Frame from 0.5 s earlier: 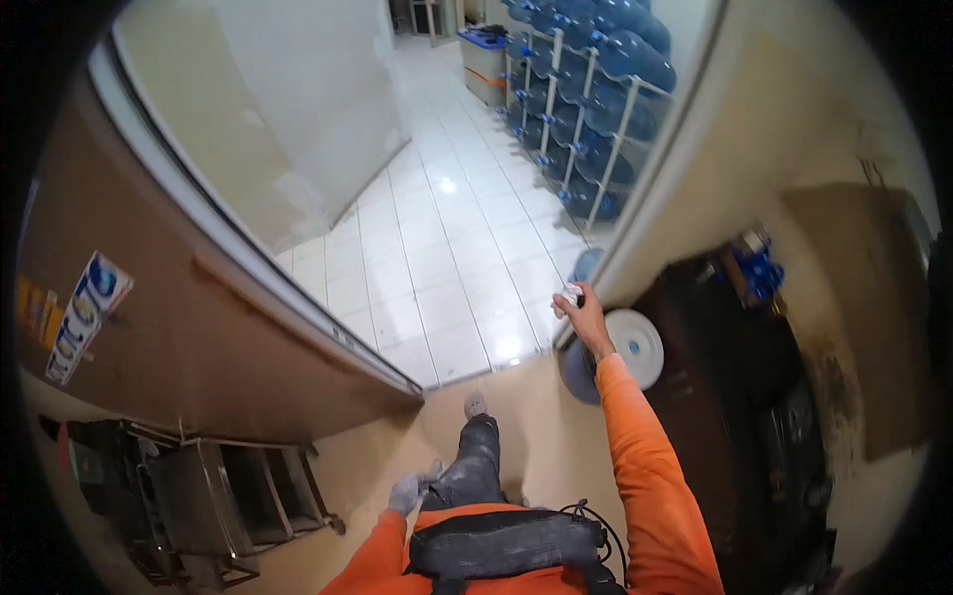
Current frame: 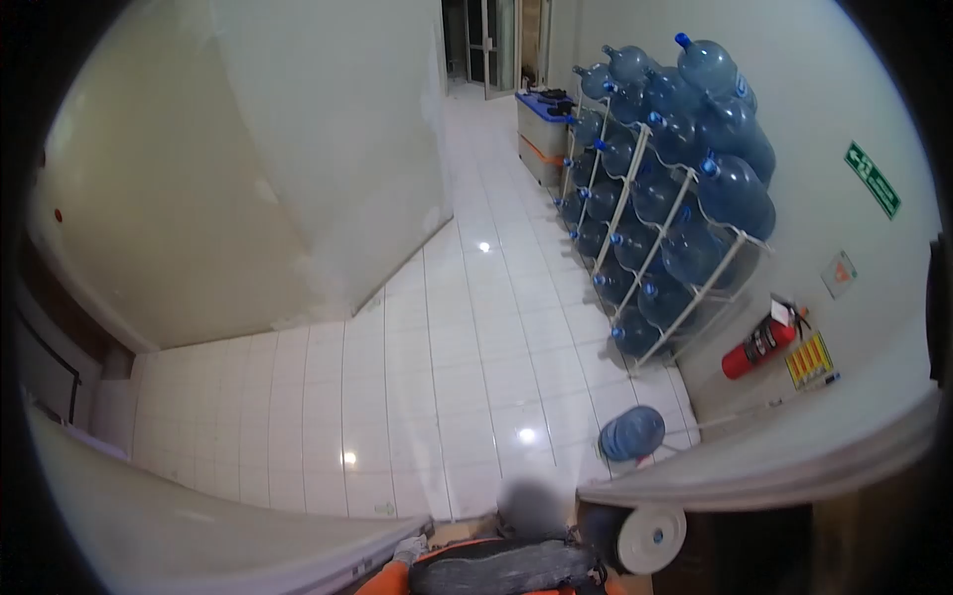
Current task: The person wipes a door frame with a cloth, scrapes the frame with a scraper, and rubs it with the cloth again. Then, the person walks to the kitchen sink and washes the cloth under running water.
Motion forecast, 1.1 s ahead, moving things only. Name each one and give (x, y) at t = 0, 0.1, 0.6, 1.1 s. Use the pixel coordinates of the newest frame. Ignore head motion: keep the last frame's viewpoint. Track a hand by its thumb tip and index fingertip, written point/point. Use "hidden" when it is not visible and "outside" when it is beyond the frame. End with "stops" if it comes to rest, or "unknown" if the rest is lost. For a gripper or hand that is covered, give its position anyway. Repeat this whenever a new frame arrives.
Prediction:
small white cloth: (609, 396) (607, 368) (592, 269) (553, 234)
left hand: (419, 538)/(421, 545) (420, 501)/(422, 509) (445, 336)/(449, 348) (435, 261)/(429, 265)
right hand: (591, 541)/(599, 536) (593, 524)/(601, 522) (586, 270)/(589, 263) (552, 225)/(559, 223)

